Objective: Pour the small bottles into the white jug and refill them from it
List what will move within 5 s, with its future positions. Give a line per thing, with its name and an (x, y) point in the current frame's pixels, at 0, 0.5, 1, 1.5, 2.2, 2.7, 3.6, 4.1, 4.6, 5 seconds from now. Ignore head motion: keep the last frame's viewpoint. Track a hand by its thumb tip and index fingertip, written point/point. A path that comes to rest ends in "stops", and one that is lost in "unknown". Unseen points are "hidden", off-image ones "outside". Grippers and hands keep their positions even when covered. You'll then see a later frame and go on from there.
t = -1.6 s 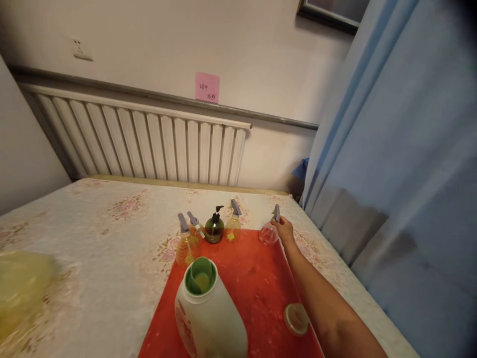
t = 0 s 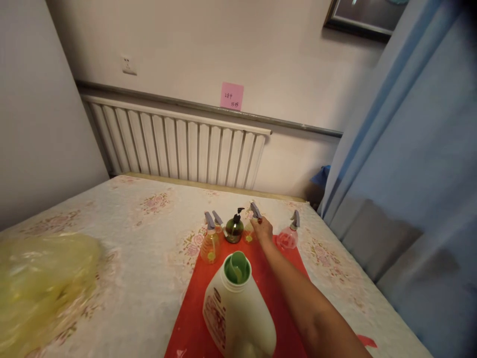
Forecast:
yellow spray bottle: (250, 232) (262, 238) (326, 350) outside outside outside (170, 344) (171, 352) (169, 357) (172, 357)
gray and pale green spray head: (256, 211) (270, 212) (334, 277) outside outside outside (229, 298) (205, 283) stops
left hand: (226, 236)/(231, 232) (213, 276)/(223, 282) outside outside outside outside (193, 356)/(184, 305) outside/(188, 313) outside/(191, 316) outside/(191, 318)
right hand: (254, 218)/(256, 217) (269, 217)/(270, 214) (329, 297)/(328, 301) outside outside outside unknown

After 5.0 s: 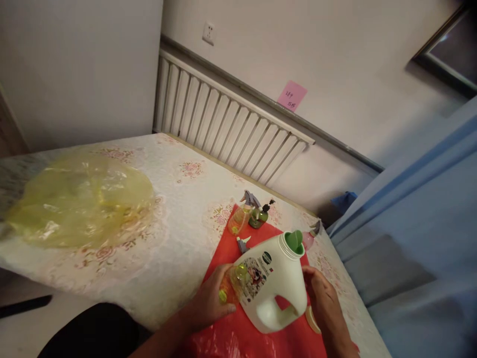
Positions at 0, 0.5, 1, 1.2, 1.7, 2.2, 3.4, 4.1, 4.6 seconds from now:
white detergent jug: (271, 281) (271, 281) (272, 280) (272, 281) (291, 284) (321, 321) (321, 349) (324, 348) (325, 346)
right hand: (309, 273)/(298, 271) (297, 296)/(290, 289) (286, 299)/(287, 310) (287, 296)/(288, 308) (317, 299)/(317, 320) (354, 316)/(359, 344) (333, 341)/(314, 301) (331, 329)/(314, 295) (330, 326)/(311, 290)

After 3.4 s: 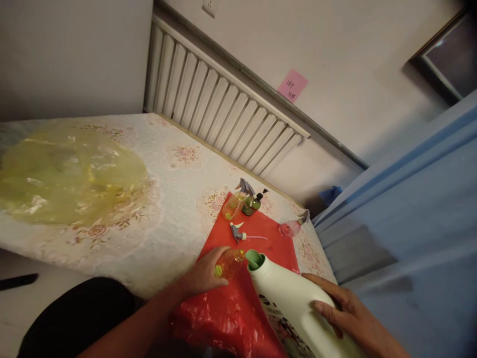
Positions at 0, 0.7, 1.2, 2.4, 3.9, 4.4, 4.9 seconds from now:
white detergent jug: (302, 310) (305, 309) (305, 308) (309, 305) (311, 304) stops
right hand: (312, 304)/(298, 275) (311, 295)/(298, 270) (310, 293)/(297, 267) (310, 288)/(296, 263) stops

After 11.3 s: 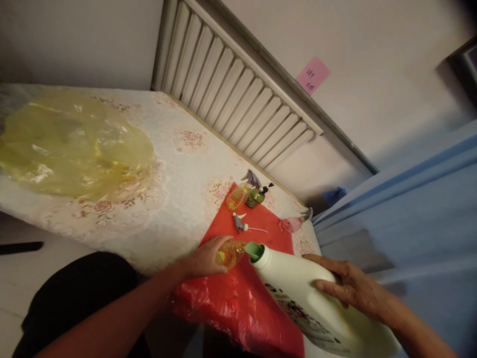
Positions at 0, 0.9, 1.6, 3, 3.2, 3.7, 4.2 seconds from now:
white detergent jug: (315, 296) (315, 297) (315, 297) (299, 296) (298, 284) (284, 259) (267, 250)
yellow spray bottle: (230, 254) (230, 253) (230, 254) (231, 253) (231, 252) (223, 258) (217, 269)
left hand: (225, 270)/(234, 238) (224, 270)/(233, 238) (224, 271)/(234, 238) (225, 269)/(233, 237) (225, 269)/(233, 238) (220, 273)/(227, 242) (218, 288)/(223, 253)
right hand: (314, 281)/(300, 261) (315, 280)/(300, 260) (315, 280)/(299, 259) (311, 280)/(299, 257) (318, 274)/(307, 252) (330, 264)/(310, 247) (306, 260)/(292, 244)

